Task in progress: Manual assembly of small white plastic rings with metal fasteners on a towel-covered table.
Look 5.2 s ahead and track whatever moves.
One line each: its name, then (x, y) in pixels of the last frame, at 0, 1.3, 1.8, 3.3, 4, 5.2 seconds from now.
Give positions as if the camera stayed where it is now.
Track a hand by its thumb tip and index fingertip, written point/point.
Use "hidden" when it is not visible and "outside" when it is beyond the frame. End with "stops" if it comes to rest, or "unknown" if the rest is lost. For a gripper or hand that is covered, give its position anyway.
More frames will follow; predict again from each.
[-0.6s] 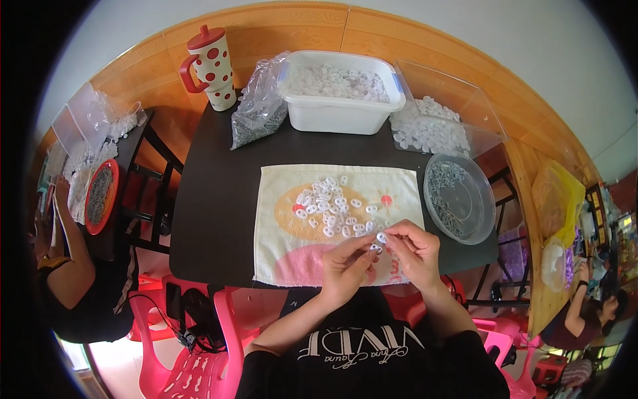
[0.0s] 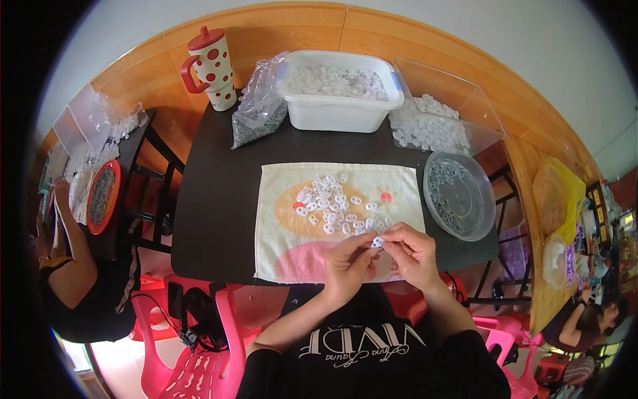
left hand: (373, 252)/(374, 234) (356, 266)/(367, 256) (358, 269)/(364, 258) (313, 252)/(311, 244) (352, 247)/(356, 238) (362, 258)/(368, 252)
right hand: (384, 245)/(381, 240) (379, 274)/(374, 264) (381, 268)/(379, 265) (326, 231)/(317, 224) (375, 211)/(372, 205) (453, 189)/(450, 181)

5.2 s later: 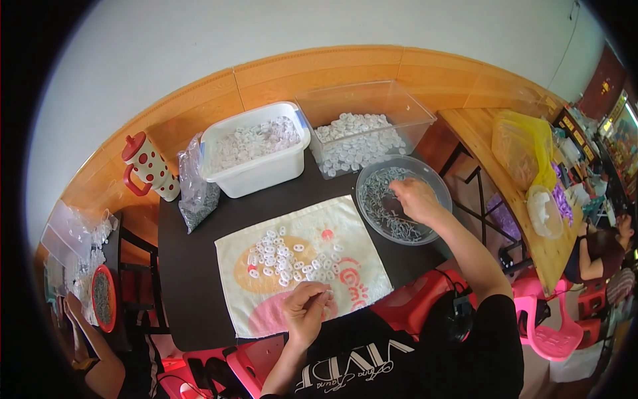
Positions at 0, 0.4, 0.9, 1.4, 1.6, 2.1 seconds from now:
left hand: (326, 295)/(328, 289) (326, 294)/(328, 289) (324, 291)/(324, 283) (324, 290)/(322, 277) stops
right hand: (403, 194)/(395, 188) (392, 195)/(389, 190) (395, 209)/(393, 208) (336, 279)/(327, 279) (335, 279)/(325, 279) (336, 285)/(317, 285)

